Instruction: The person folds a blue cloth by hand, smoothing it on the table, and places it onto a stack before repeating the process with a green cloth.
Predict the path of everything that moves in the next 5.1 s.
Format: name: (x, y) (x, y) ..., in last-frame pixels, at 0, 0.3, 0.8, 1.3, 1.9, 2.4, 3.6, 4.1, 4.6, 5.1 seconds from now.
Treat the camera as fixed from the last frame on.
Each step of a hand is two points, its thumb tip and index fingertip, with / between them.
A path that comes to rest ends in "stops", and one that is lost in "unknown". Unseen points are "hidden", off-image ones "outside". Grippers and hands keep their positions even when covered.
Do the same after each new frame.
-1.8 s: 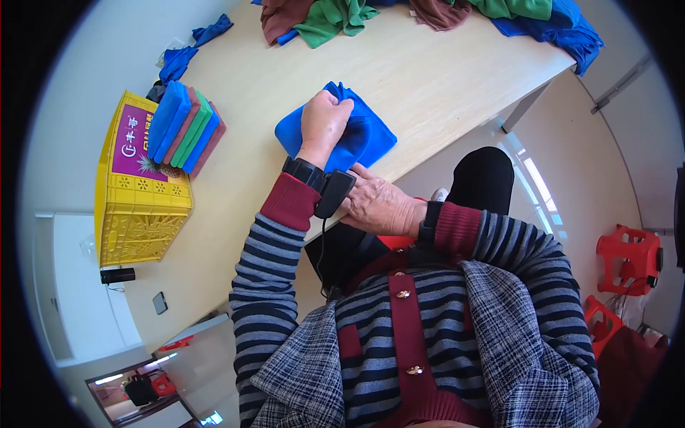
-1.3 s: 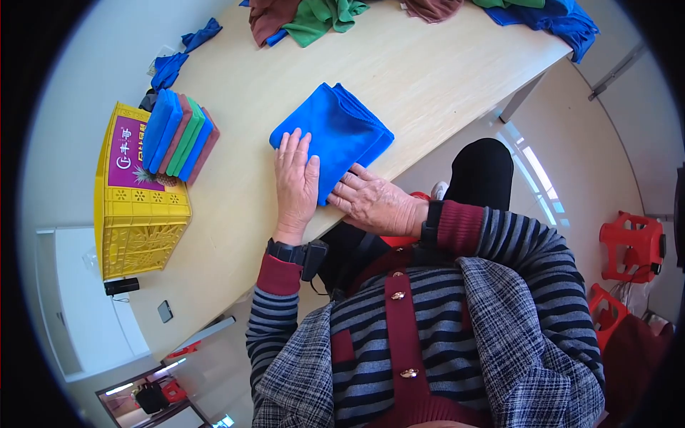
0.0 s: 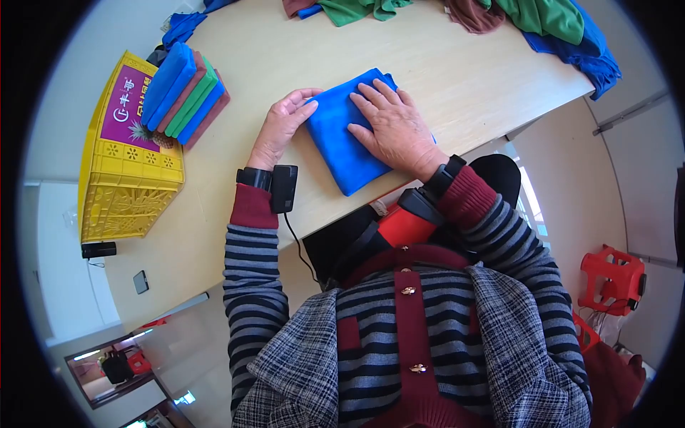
left hand: (315, 102)/(320, 91) (324, 110)/(319, 97) (356, 145)/(345, 110) (362, 192)/(357, 155) (355, 186)/(356, 161) (360, 175)/(357, 151) (347, 200)/(357, 171) (348, 200)/(359, 172) (314, 114)/(309, 107) (324, 115)/(321, 111)
right hand: (351, 126)/(357, 92) (352, 126)/(358, 92) (355, 125)/(360, 92) (356, 124)/(359, 93) (341, 123)/(345, 91) (345, 122)/(348, 91) (350, 127)/(352, 92) (337, 129)/(340, 95) (367, 99)/(361, 68) (367, 84)/(361, 73)

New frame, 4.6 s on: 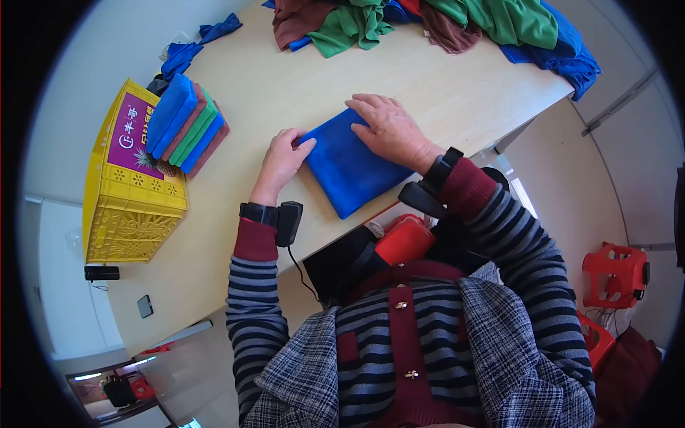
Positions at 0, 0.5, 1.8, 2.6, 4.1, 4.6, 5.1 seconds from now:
left hand: (308, 143)/(303, 137) (317, 144)/(315, 140) (317, 138)/(311, 135) (371, 189)/(340, 146) (370, 215)/(335, 165) (356, 185)/(330, 145) (355, 186)/(325, 147)
right hand: (355, 128)/(349, 99) (355, 113)/(349, 103) (316, 163)/(319, 129) (349, 141)/(347, 118) (395, 144)/(398, 113) (348, 160)/(348, 126) (359, 161)/(357, 131)

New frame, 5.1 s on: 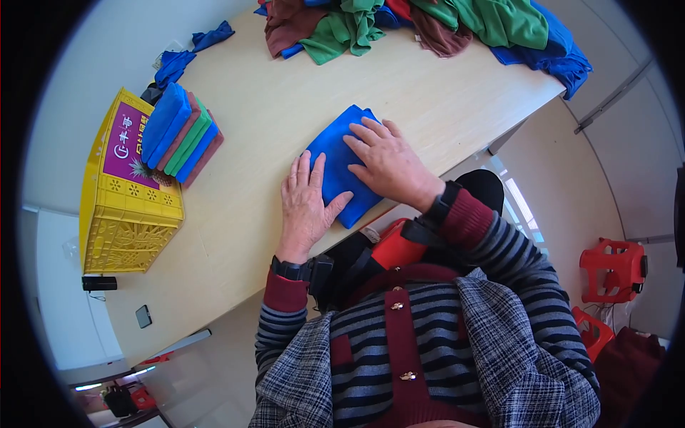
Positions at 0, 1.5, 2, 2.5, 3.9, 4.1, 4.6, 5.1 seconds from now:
left hand: (349, 193)/(319, 154) (355, 177)/(333, 145) (353, 176)/(332, 142) unknown

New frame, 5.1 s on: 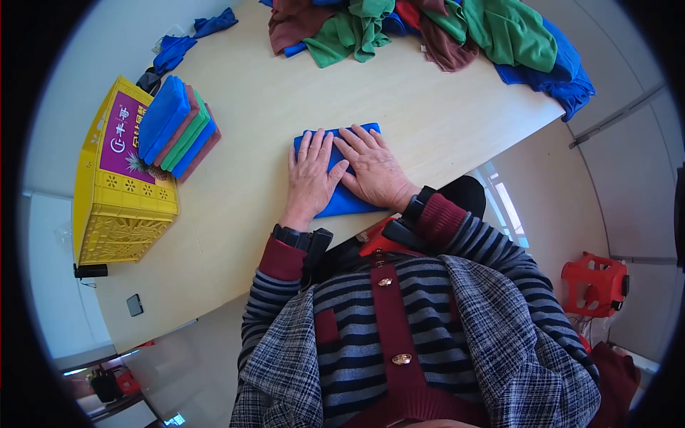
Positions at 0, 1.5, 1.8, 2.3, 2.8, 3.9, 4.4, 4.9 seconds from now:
blue cloth: (340, 170) (329, 173) (329, 176) (328, 175) (329, 176) (325, 167) stops
right hand: (338, 170)/(338, 137) (322, 177)/(323, 143) (332, 182)/(332, 146) (330, 175)/(336, 136) (332, 172)/(341, 132) (302, 183)/(304, 155) (307, 168)/(303, 141) (310, 166)/(305, 140)

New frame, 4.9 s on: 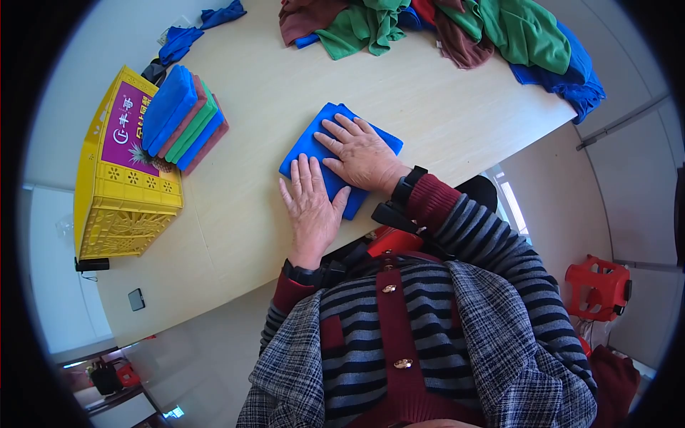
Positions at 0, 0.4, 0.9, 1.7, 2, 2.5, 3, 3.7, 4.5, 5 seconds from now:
blue cloth: (341, 159) (342, 159) (341, 159) (341, 158) (347, 163) (354, 167) (354, 166) (337, 163) (332, 171) (332, 169)
right hand: (324, 160)/(318, 133) (329, 161)/(327, 130) (325, 171)/(320, 141) (356, 181)/(352, 157) (361, 165)/(360, 152) (357, 162)/(353, 144) (349, 171)/(342, 139) (349, 213)/(339, 178) (317, 176)/(310, 144) unknown

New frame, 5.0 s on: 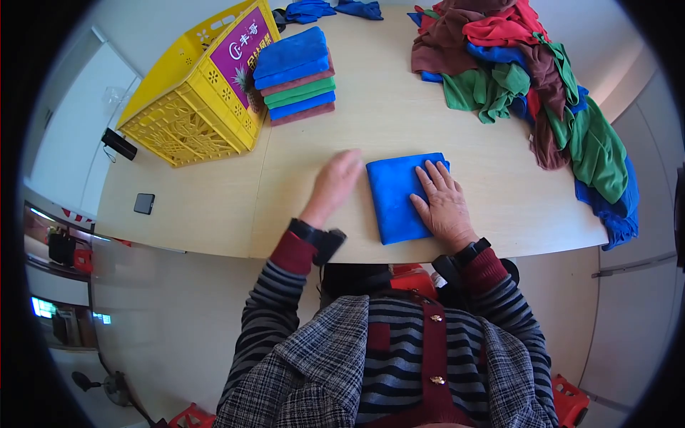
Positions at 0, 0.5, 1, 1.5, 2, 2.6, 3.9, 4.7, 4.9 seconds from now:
left hand: (357, 163)/(355, 151) (232, 73)/(225, 66) (195, 74)/(193, 70) (289, 79)/(260, 72) (290, 80)/(256, 71) (362, 134)/(352, 111) (407, 215)/(401, 180) (407, 202)/(398, 170) (404, 197)/(397, 168)

